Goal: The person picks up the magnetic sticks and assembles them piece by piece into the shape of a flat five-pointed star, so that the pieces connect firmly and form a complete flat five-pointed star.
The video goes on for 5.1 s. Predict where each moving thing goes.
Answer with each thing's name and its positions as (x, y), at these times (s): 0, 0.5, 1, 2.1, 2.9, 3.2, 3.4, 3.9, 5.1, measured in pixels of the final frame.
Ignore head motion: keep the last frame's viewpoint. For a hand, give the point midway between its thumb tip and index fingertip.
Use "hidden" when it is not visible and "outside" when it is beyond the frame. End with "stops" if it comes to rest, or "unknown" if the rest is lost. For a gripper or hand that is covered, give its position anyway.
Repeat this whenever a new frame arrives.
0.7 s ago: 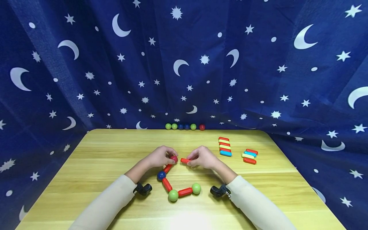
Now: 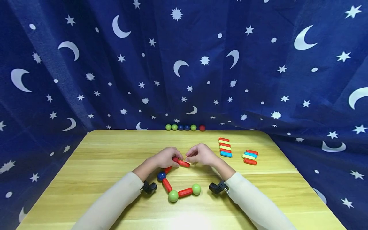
red magnetic ball: (202, 128) (202, 128) (202, 128) (201, 128) (196, 138) (193, 151) (193, 158) (190, 165) (185, 163)
right hand: (190, 160) (203, 133) (207, 126) (205, 128) (199, 139) (196, 152) (196, 159) (194, 167) (209, 153)

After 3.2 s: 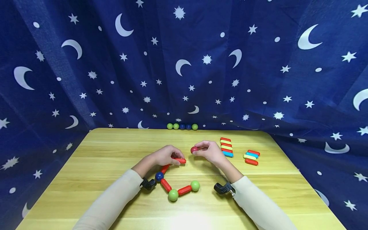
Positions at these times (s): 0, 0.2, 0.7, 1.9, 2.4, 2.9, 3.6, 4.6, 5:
magnetic stick and ball assembly: (170, 182) (170, 182) (169, 182) (169, 184) (174, 183) (175, 183) (176, 183) (177, 181) (177, 180)
red magnetic stick: (181, 161) (180, 161) (180, 161) (179, 163) (168, 167) stops
red magnetic stick: (203, 150) (203, 150) (203, 150) (204, 151) (204, 151) (203, 148) (197, 156) (186, 167) (186, 167)
red magnetic ball: (194, 150) (194, 157) (191, 165) (186, 163) (178, 161) stops
right hand: (198, 151) (197, 159) (195, 166) (210, 153) (208, 155) (206, 152) (202, 159) (197, 174) (198, 175)

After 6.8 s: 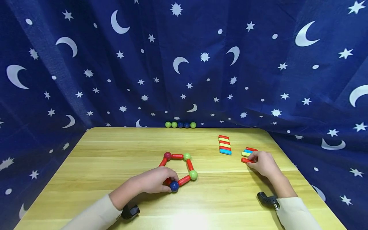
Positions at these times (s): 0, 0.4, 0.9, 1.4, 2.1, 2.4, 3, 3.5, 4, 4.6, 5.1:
magnetic stick and ball assembly: (177, 172) (177, 170) (179, 168) (180, 167) (179, 167) (174, 167) (173, 167) (173, 167) (173, 167) (172, 166) (168, 166)
red magnetic stick: (163, 163) (163, 163) (164, 163) (165, 164) (164, 164) (159, 166) (158, 166) (158, 166) (158, 166) (157, 166) (152, 165)
red magnetic stick: (178, 157) (176, 156) (175, 154) (175, 154) (173, 154) (168, 155) (166, 155) (166, 155) (166, 155) (165, 155) (161, 154)
red magnetic ball: (167, 156) (166, 156) (165, 156) (165, 157) (164, 158) (159, 159) (157, 158) (158, 159) (158, 159) (157, 159) (152, 158)
red magnetic stick: (247, 161) (247, 161) (214, 173) (197, 182) (196, 182) (194, 180) (192, 179) (192, 179) (192, 180) (192, 178) (186, 178)
yellow magnetic stick: (246, 154) (246, 154) (246, 154) (246, 154) (247, 154) (247, 154) (246, 155) (241, 157) (205, 166) (195, 166) (191, 168)
left hand: (178, 191) (182, 189) (187, 186) (190, 185) (191, 186) (189, 186) (190, 183) (191, 182) (191, 182) (190, 181) (185, 181)
right hand: (253, 165) (252, 165) (220, 177) (202, 187) (232, 162) (251, 156) (254, 158) (246, 161) (211, 170) (200, 169) (198, 146)

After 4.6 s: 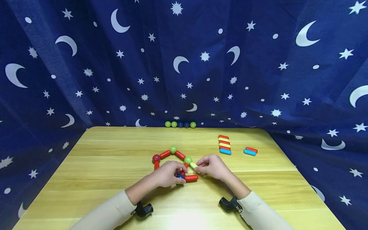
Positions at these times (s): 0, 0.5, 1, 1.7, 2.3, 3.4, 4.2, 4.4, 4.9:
green magnetic ball: (193, 125) (193, 125) (193, 125) (193, 124) (193, 127) (197, 165) (196, 179) stops
right hand: (200, 169) (198, 146) (197, 127) (196, 124) (196, 126) (201, 167) (201, 181) (199, 174) (193, 172)

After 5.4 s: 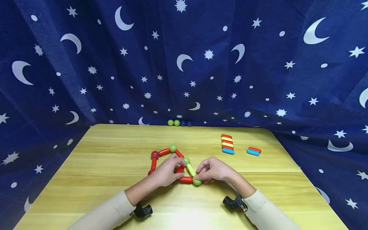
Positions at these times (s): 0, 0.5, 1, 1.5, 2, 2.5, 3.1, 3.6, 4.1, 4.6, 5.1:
red magnetic stick: (154, 164) (156, 157) (160, 151) (162, 148) (166, 146) stops
red magnetic stick: (164, 152) (169, 149) (176, 147) (178, 148) (182, 148) stops
red magnetic ball: (155, 155) (160, 149) (167, 145) (171, 144) (175, 143) stops
red magnetic stick: (186, 180) (179, 181) (174, 183) (166, 182) (161, 181) stops
yellow magnetic stick: (191, 170) (187, 174) (182, 179) (176, 180) (171, 179) stops
green magnetic ball: (197, 181) (189, 186) (180, 189) (170, 189) (163, 187) stops
light blue magnetic stick: (253, 153) (253, 153) (252, 152) (252, 153) (244, 152) (212, 166) (197, 173) (191, 173) stops
right hand: (201, 179) (228, 159) (260, 153) (260, 156) (249, 155) (217, 170) (203, 177) (196, 177) (208, 168) (250, 150) (258, 150)

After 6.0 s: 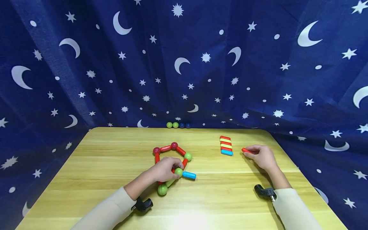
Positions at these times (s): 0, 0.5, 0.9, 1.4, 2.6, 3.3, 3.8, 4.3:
red magnetic stick: (181, 151) (181, 151) (181, 151) (181, 151) (177, 150) stops
red magnetic stick: (247, 151) (233, 153) (221, 156) (204, 161) (190, 163) (188, 162) stops
right hand: (250, 153) (237, 156) (226, 160) (209, 164) (195, 151) (192, 128) (191, 125) (191, 125)

